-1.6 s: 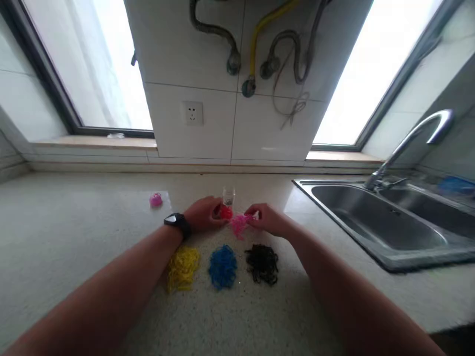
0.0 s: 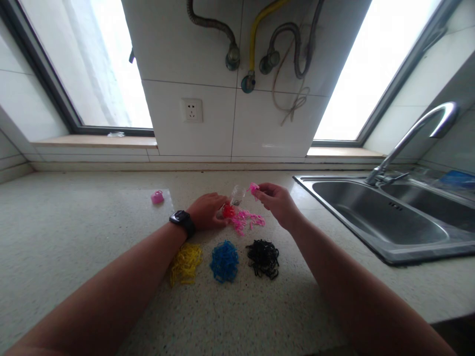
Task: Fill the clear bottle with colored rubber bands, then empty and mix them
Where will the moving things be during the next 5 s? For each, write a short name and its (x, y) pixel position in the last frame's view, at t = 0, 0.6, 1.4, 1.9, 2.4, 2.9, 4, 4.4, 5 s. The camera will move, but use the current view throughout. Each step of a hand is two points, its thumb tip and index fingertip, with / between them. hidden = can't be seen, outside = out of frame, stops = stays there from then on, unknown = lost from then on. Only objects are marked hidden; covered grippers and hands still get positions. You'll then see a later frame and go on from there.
bunch of pink rubber bands: (254, 188) (251, 179) (246, 185) (243, 188) (232, 209) (232, 209) (230, 203) stops
right hand: (253, 190)/(253, 191) (251, 182)/(251, 183) (247, 185)/(245, 187) (248, 186)/(242, 186) (247, 187)/(245, 185) (244, 215)/(246, 207) (237, 231)/(237, 221) (239, 228)/(239, 222) (243, 217)/(242, 216)

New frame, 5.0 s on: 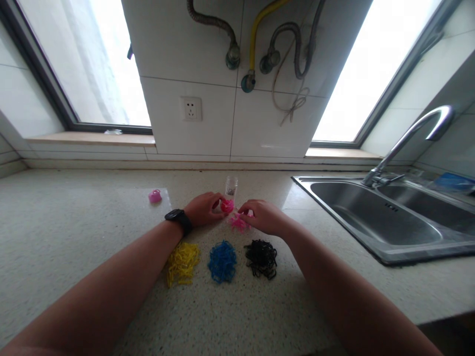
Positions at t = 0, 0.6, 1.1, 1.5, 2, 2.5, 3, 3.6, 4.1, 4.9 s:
clear plastic bottle: (230, 196) (230, 195) (232, 196) (236, 199) (236, 199) (236, 199) (236, 199) (227, 188) (220, 181) (222, 185)
bunch of pink rubber bands: (240, 221) (242, 220) (249, 205) (256, 186) (251, 189) (246, 189) (241, 192) (228, 195) hidden hidden
left hand: (227, 215)/(223, 206) (227, 215)/(224, 206) (226, 215)/(225, 205) (226, 216)/(224, 204) (227, 218)/(224, 204) (228, 220)/(224, 205) (229, 220)/(224, 205) (228, 208)/(223, 201) (226, 201)/(222, 193) (224, 202)/(219, 194)
right hand: (241, 217)/(240, 215) (240, 224)/(243, 220) (249, 208)/(248, 205) (259, 191)/(256, 186) (255, 191)/(248, 186) (253, 191)/(242, 185) (257, 194)/(240, 182) (256, 200)/(252, 195) (255, 206)/(252, 201) (257, 217)/(257, 212)

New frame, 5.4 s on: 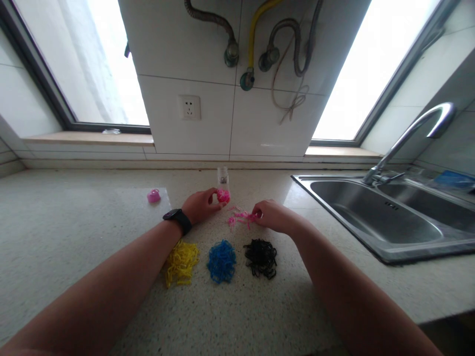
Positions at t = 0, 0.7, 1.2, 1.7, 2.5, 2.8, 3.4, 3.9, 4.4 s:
bunch of pink rubber bands: (250, 216) (245, 213) (244, 214) (239, 214) (239, 214) (241, 212) (240, 213) (241, 212) (247, 203)
right hand: (256, 218)/(254, 218) (244, 230)/(240, 215) (245, 218)/(242, 214) (241, 209)/(241, 205) (235, 220)/(236, 213) (242, 215)/(239, 211) (244, 210)/(243, 205) (240, 216)/(239, 214) (247, 206)/(246, 204)

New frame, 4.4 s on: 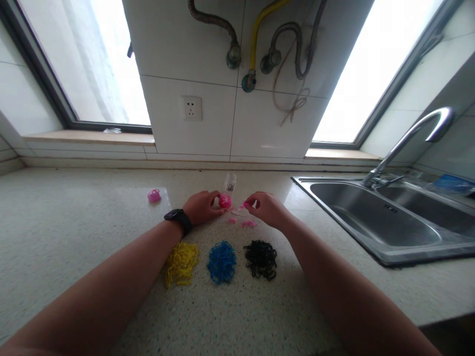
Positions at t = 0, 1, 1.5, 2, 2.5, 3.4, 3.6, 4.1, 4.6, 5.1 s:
clear plastic bottle: (229, 191) (235, 197) (236, 197) (225, 187) stops
bunch of pink rubber bands: (247, 204) (247, 188) (232, 202) (226, 191) hidden hidden hidden hidden hidden hidden
small bunch of pink rubber bands: (247, 223) (247, 223) (247, 223) (247, 223) (247, 223) (237, 220) (233, 217) stops
left hand: (226, 211)/(221, 201) (226, 212)/(223, 199) (226, 213)/(223, 201) (226, 206)/(223, 202) (221, 202)/(217, 193) (224, 204)/(220, 196) stops
right hand: (248, 207)/(246, 205) (251, 192)/(246, 186) (252, 191)/(245, 186) (257, 189)/(255, 189) (249, 207)/(247, 202) (243, 220)/(238, 220) (237, 219)/(233, 215) (240, 219)/(238, 217) (230, 222)/(229, 214) (231, 221)/(231, 220)

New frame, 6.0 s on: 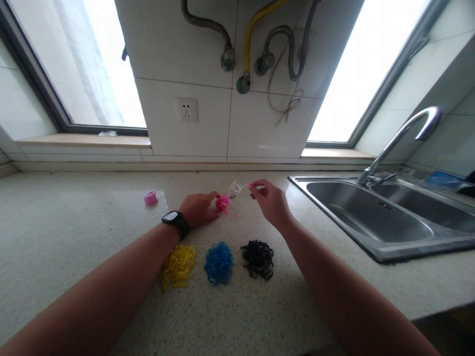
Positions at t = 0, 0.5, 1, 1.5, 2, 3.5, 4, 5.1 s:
clear plastic bottle: (230, 196) (230, 197) (233, 199) (232, 196) (222, 186) (229, 195) (231, 198) (241, 192)
small bunch of pink rubber bands: (251, 187) (242, 187) (235, 196) hidden hidden hidden hidden hidden
right hand: (251, 187)/(251, 187) (248, 189)/(240, 187) (245, 191)/(237, 185) (251, 190)/(242, 180) (242, 210)/(238, 203) (245, 186)/(246, 189) (247, 188)/(242, 187) (239, 195)/(239, 193)

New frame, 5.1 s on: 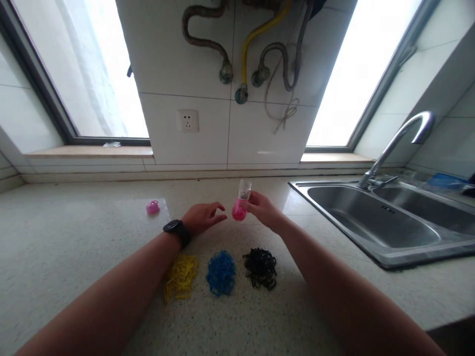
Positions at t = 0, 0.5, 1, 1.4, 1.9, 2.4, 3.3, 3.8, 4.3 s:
clear plastic bottle: (242, 200) (248, 201) (238, 216) (239, 219) (238, 218) (232, 217) (220, 208) (202, 217) (203, 225)
bunch of yellow rubber bands: (180, 277) (180, 277) (180, 277) (180, 277) (180, 277) (180, 277) (180, 277) (179, 271) (174, 253)
left hand: (227, 217)/(224, 212) (212, 201)/(216, 210) (190, 193)/(198, 206) (181, 217)/(186, 222) (175, 265)/(178, 251) (182, 235)/(184, 236) (175, 266)/(185, 252) (178, 270)/(183, 261) (176, 248)/(176, 246)
right hand: (239, 203)/(240, 201) (250, 205)/(243, 200) (239, 223)/(234, 215) (243, 232)/(234, 217) (241, 235)/(237, 219) (234, 232)/(232, 223) (214, 224)/(217, 217) (200, 237)/(208, 226) (201, 245)/(209, 233)

